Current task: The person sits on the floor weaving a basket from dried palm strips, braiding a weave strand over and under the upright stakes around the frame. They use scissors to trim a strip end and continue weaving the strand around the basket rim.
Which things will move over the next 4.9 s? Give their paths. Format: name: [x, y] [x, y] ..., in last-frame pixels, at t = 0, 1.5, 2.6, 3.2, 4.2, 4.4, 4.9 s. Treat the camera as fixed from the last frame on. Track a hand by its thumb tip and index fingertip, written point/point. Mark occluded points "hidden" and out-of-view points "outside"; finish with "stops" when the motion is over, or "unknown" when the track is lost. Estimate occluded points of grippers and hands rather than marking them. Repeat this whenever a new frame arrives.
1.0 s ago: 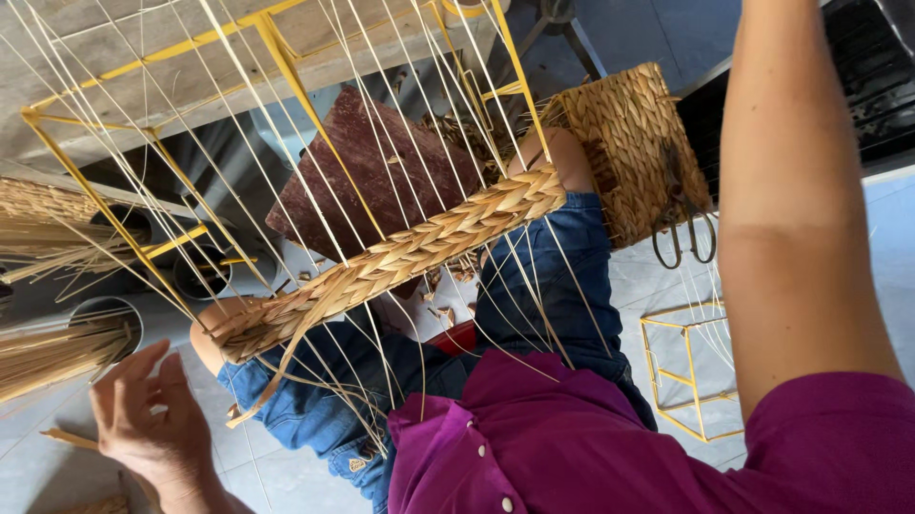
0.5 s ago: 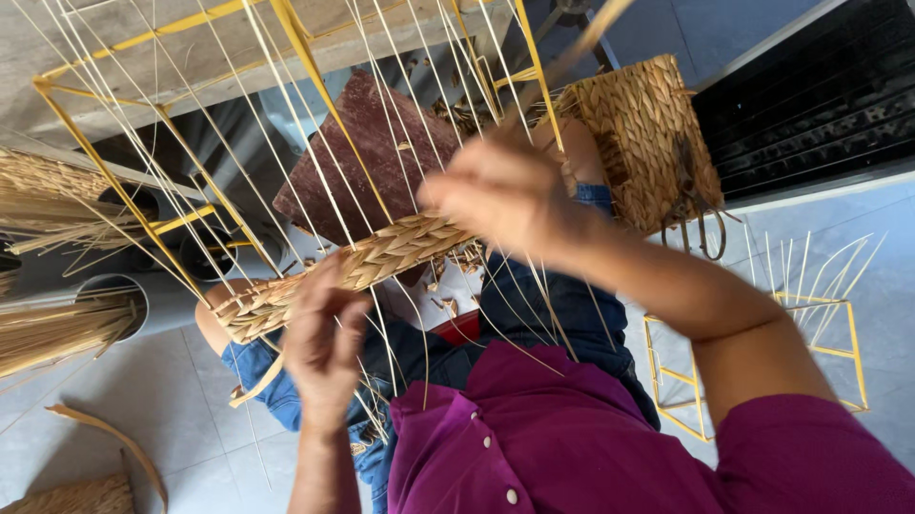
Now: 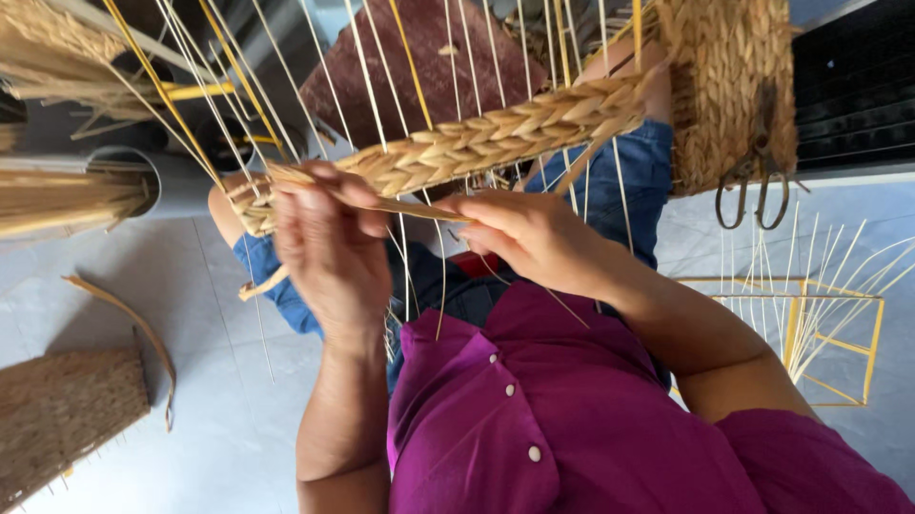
metal scissors: [756, 161] [688, 211] [504, 246] [527, 243] [684, 191] stops
long dried palm strip: [407, 208] [498, 261] [484, 304] [478, 292] [236, 299] [190, 300] [275, 258]
partly woven basket on yellow wire frame: [450, 143] [450, 143] [450, 143] [450, 143] [450, 143] [439, 160] [440, 169]
left hand: [302, 200]/[325, 189] [439, 226]/[426, 211] [472, 238]/[470, 220] [465, 224]/[469, 214] unknown
right hand: [470, 232]/[448, 192] [644, 240]/[676, 182] [497, 303]/[522, 210] [511, 276]/[538, 200] [711, 104]/[726, 78] [530, 114]/[519, 108] [431, 128]/[436, 129]

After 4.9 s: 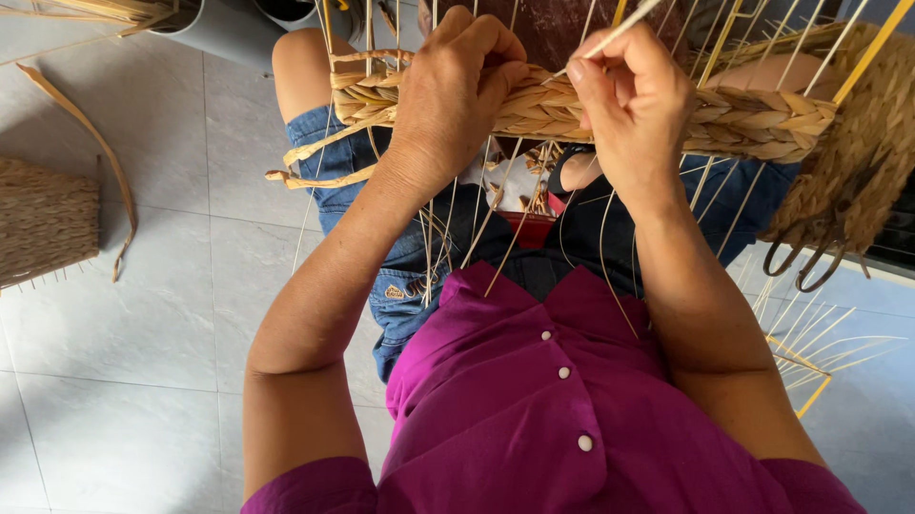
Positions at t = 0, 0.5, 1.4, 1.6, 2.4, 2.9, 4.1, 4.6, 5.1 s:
long dried palm strip: [340, 137] [338, 137] [326, 143] [254, 103] [443, 76] [453, 74] [454, 8] [492, 16] [434, 21]
partly woven basket on yellow wire frame: [565, 109] [558, 110] [568, 111] [569, 110] [555, 112] stops
left hand: [519, 68]/[506, 61] [524, 81]/[517, 64] [493, 93]/[510, 69] [464, 65]/[473, 59] outside [431, 81]/[407, 53] [468, 39]/[464, 56] outside [430, 34]/outside
right hand: [576, 57]/[581, 60] [567, 91]/[571, 93] [586, 12]/[574, 9] [517, 88]/[515, 55] [525, 38]/[521, 30] [515, 48]/[516, 33] [485, 45]/[492, 26] [494, 32]/[490, 2] [473, 43]/[470, 38]

